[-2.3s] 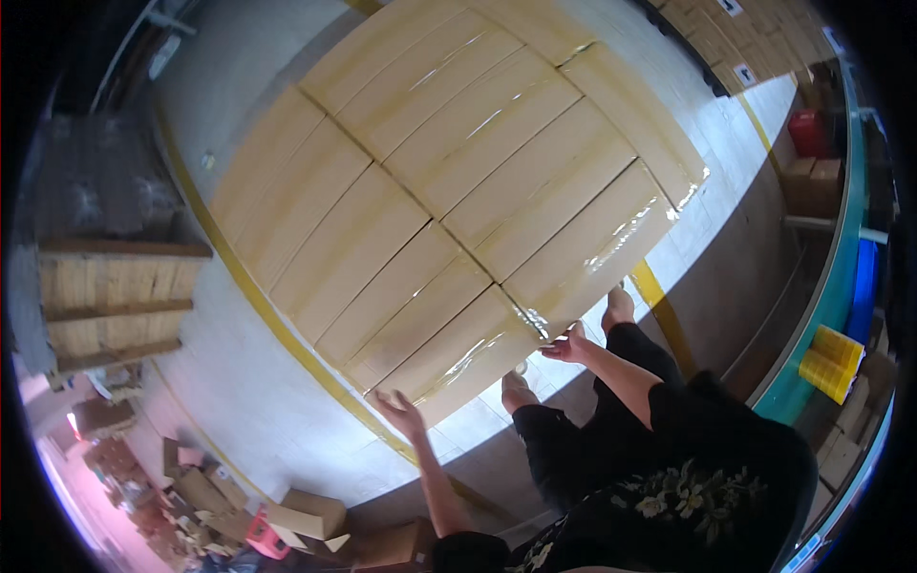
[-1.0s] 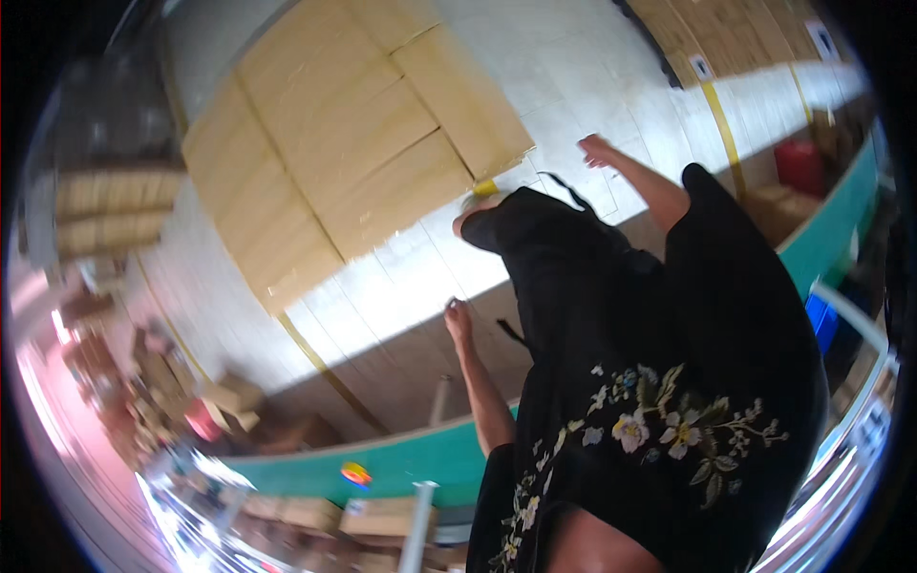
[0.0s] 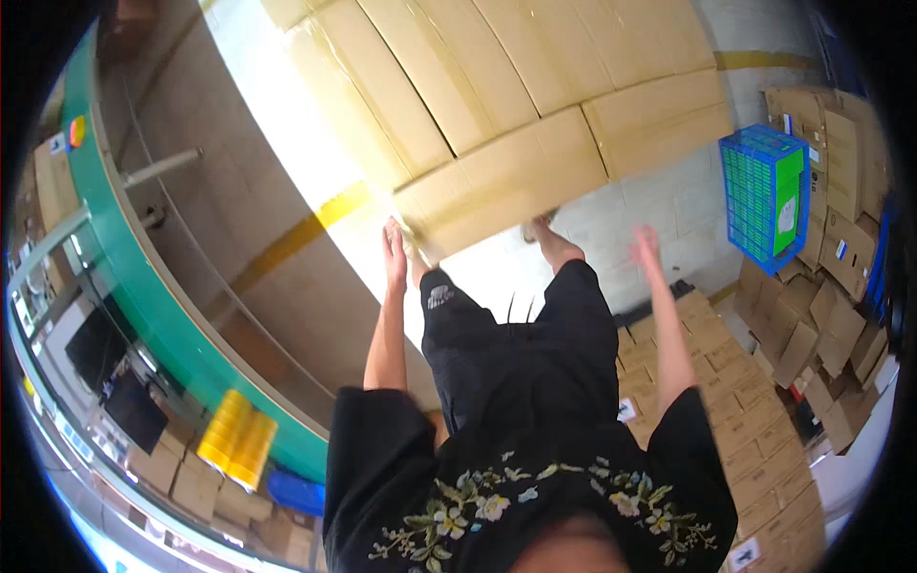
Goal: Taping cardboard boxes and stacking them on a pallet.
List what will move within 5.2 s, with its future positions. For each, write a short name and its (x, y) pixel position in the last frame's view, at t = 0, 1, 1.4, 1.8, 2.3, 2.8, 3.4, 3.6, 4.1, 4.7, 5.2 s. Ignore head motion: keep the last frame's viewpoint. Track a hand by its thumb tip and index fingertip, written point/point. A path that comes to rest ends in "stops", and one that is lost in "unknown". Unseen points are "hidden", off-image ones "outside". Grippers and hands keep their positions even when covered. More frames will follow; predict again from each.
long taped cardboard box: (499, 183) (504, 184) (496, 187) (493, 184) (493, 186) (478, 196) (470, 204) (475, 192) (479, 178) stops
long taped cardboard box: (656, 122) (656, 122) (656, 122) (654, 108) (663, 101) (669, 109) (656, 119) (660, 119) (651, 129) (651, 129) hidden
left hand: (389, 238)/(378, 235) (359, 201)/(358, 208) (554, 174)/(514, 171) (572, 147)/(535, 148) (565, 150)/(533, 146) (547, 144)/(512, 143) (574, 168)/(518, 150) (577, 165)/(531, 137) (479, 357)/(466, 353) (496, 358)/(500, 351) (451, 326)/(458, 318)
right hand: (626, 231)/(634, 226) (640, 166)/(606, 175) (723, 126)/(724, 127) (693, 65)/(689, 70) (692, 71)/(688, 79) (677, 61)/(677, 67) (680, 58)/(686, 62) (688, 73)/(699, 69) (627, 229)/(620, 233) (570, 214)/(576, 210) (488, 208)/(494, 198)

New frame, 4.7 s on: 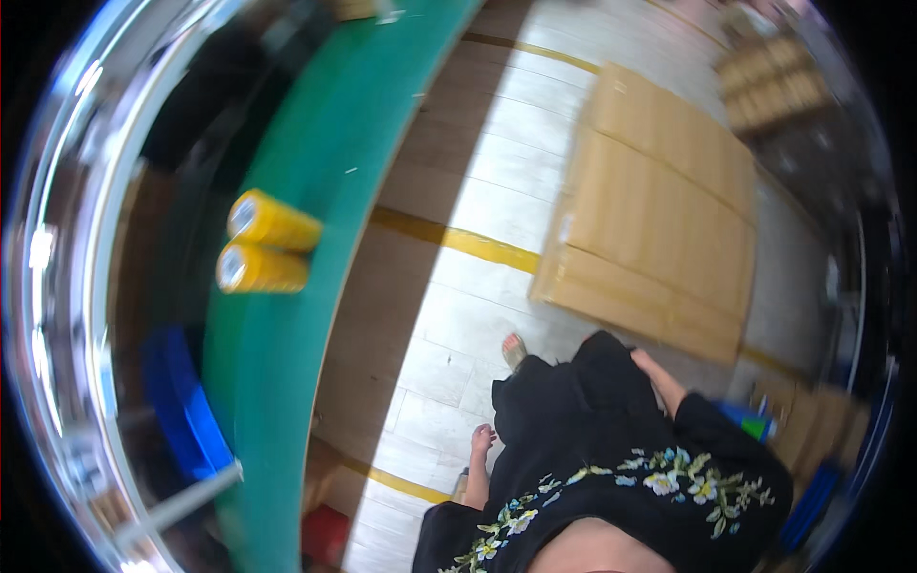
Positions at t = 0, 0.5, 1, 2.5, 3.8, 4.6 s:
long cardboard box: hidden outside outside (331, 23) (380, 54) (404, 77)
blue and orange tape dispenser: outside outside outside outside outside (463, 3)
left hand: (485, 423)/(487, 423) (491, 365)/(492, 368) (411, 269)/(410, 273) (329, 71)/(323, 75) (375, 115)/(344, 147) (341, 133)/(348, 154)
right hand: (626, 351)/(627, 355) (583, 312)/(586, 312) (534, 234)/(539, 238) outside outside/(377, 1) outside

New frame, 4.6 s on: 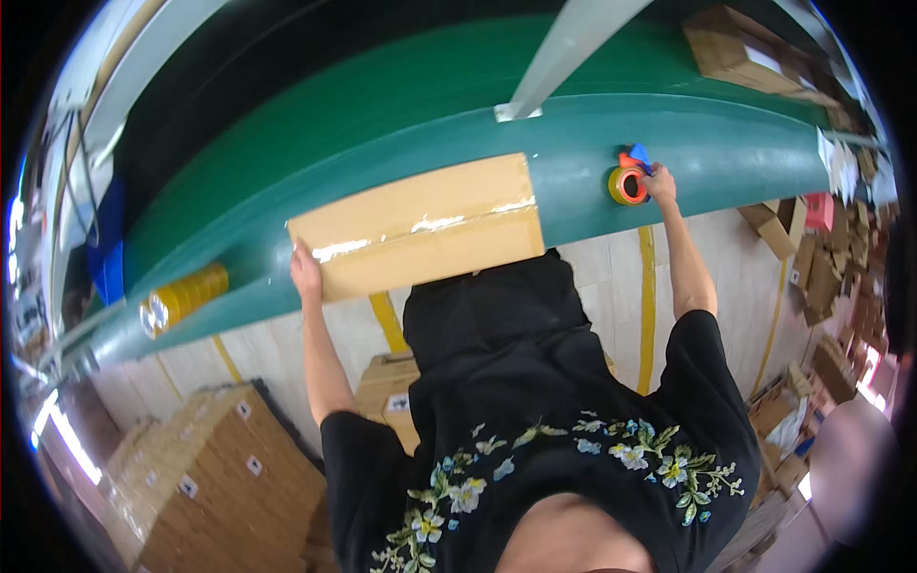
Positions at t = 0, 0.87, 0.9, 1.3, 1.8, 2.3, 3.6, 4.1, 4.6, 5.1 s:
long cardboard box: (418, 229) (435, 212) (432, 211) (433, 218) (433, 218) (433, 218) (418, 232) (430, 232) (418, 249) (424, 236)
blue and orange tape dispenser: (630, 176) (352, 277) (351, 273) (358, 290) (361, 290) (356, 278) (339, 275) (343, 270) (565, 213) (544, 205)
left hand: (299, 241)/(304, 242) (343, 233)/(345, 237) (345, 235)/(346, 241) (307, 288)/(331, 274) (351, 287)/(351, 284) (339, 274)/(340, 274) (323, 265)/(335, 250) (319, 304)/(336, 298) (301, 308)/(300, 308) (433, 235)/(396, 221)
right hand: (638, 179)/(650, 165) (377, 273)/(339, 244) (377, 273)/(341, 243) (366, 287)/(348, 266) (369, 281)/(357, 263) (364, 269)/(357, 252) (341, 275)/(356, 261) (329, 295)/(336, 284) (560, 223)/(563, 201) (531, 209)/(538, 193)

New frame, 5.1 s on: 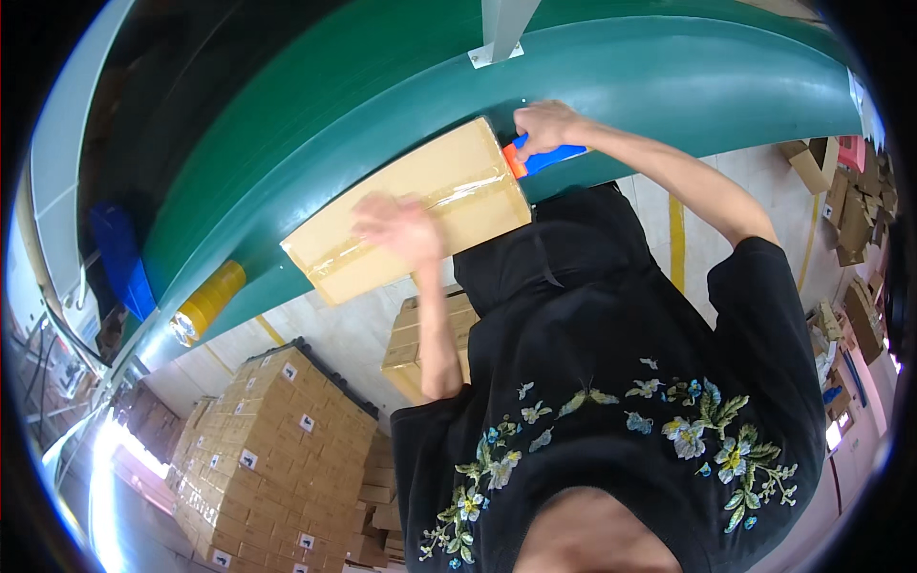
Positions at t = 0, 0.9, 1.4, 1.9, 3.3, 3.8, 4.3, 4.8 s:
long cardboard box: (408, 212) (417, 203) (417, 203) (417, 203) (406, 210) (400, 200) (507, 156) (523, 155)
blue and orange tape dispenser: (537, 155) (589, 195) (531, 220) (514, 204) (562, 216) (558, 226) (501, 265) (455, 271)
left hand: (424, 200)/(383, 193) (545, 126)/(566, 155) (501, 185)/(508, 187) (468, 93)/(467, 92) (507, 153)/(482, 132) (269, 183)/(269, 173) (399, 219)/(382, 202) (422, 199)/(426, 197)
right hand: (523, 160)/(530, 139) (598, 191)/(595, 174) (539, 220)/(547, 201) (525, 205)/(537, 196) (520, 195)/(527, 193) (561, 214)/(574, 230) (510, 263)/(513, 244) (459, 276)/(479, 258)

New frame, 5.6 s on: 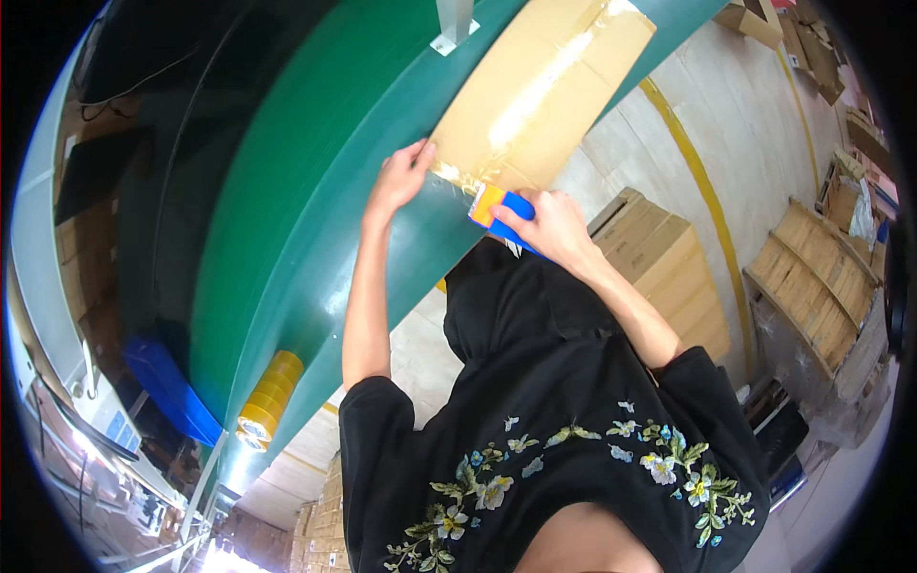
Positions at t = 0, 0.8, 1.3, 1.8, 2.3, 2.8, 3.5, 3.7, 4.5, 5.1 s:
long cardboard box: (537, 93) (536, 99) (521, 89) (521, 94) (515, 105) (430, 225) (435, 253) (441, 250) (497, 311) (653, 284)
blue and orange tape dispenser: (502, 216) (544, 239) (622, 217) (657, 0) (613, 2) (511, 105) (497, 55) (497, 67) hidden hidden
left hand: (426, 145)/(419, 135) (411, 157)/(408, 131) (435, 148)/(404, 146) (431, 208)/(447, 188) (443, 208)/(452, 190) (372, 334)/(383, 328) (425, 354)/(428, 343) (460, 346)/(458, 339) (556, 347)/(561, 319) (710, 309)/(711, 282)
right hand: (502, 212)/(520, 200) (521, 202)/(532, 206) (621, 185)/(628, 200) outside outside (510, 81)/(489, 87) (481, 26)/(485, 33) (454, 43)/(453, 40) (398, 313)/(388, 275) (600, 329)/(587, 320)

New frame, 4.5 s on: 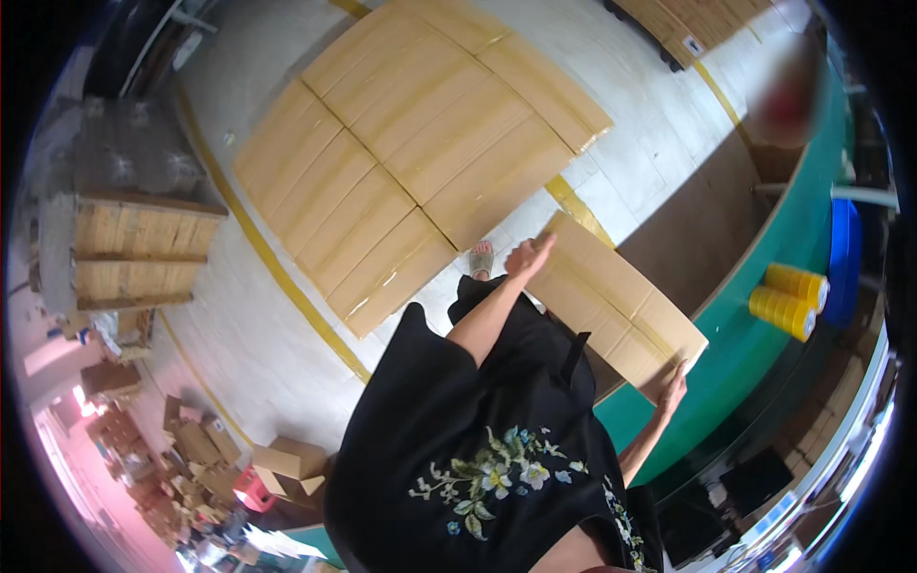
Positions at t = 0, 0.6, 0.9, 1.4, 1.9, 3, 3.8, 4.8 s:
long cardboard box: (616, 305) (419, 269) (331, 278) (332, 279) (373, 267) (394, 252) (391, 256) (334, 245)
left hand: (560, 237)/(537, 242) (328, 249)/(328, 268) (288, 302)/(275, 309) (379, 313)/(340, 313) (387, 323)/(402, 316) (407, 315)/(419, 308) (404, 318)/(414, 312) (361, 332)/(363, 333)
right hand: (689, 362)/(677, 367) (510, 261)/(516, 255) (438, 330)/(449, 301) (459, 320)/(469, 303) (436, 295)/(446, 305) (446, 299)/(458, 303) (436, 301)/(447, 304) (481, 389)/(487, 384)

